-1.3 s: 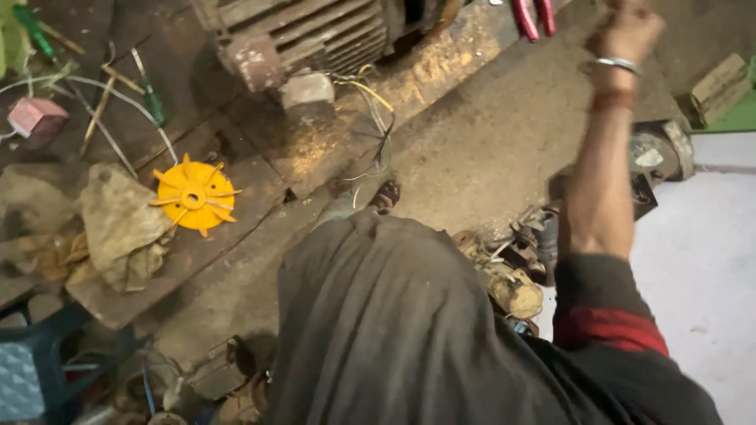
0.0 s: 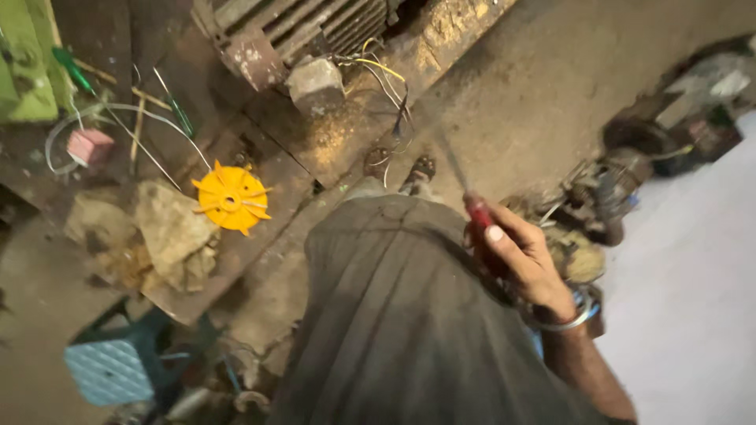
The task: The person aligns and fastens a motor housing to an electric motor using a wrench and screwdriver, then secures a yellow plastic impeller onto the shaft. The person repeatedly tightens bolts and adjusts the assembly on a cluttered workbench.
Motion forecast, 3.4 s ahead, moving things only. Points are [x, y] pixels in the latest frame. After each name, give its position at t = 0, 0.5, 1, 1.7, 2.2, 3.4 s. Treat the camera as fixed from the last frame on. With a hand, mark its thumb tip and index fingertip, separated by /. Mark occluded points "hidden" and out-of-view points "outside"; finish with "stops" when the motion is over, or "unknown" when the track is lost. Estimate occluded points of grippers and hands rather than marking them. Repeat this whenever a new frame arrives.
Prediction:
long red-handled screwdriver: [463, 189] [356, 178] [339, 181] [346, 180] [348, 184] [343, 180]
left hand: outside/[137, 310] [207, 277]/[126, 133] [306, 114]/[235, 7] [311, 113]/[245, 37] [306, 113]/[222, 35] [312, 105]/[221, 29]
right hand: [490, 232]/[473, 206] [388, 234]/[387, 199] [363, 242]/[371, 201] [370, 239]/[371, 194] [390, 237]/[382, 208] [375, 243]/[387, 193]

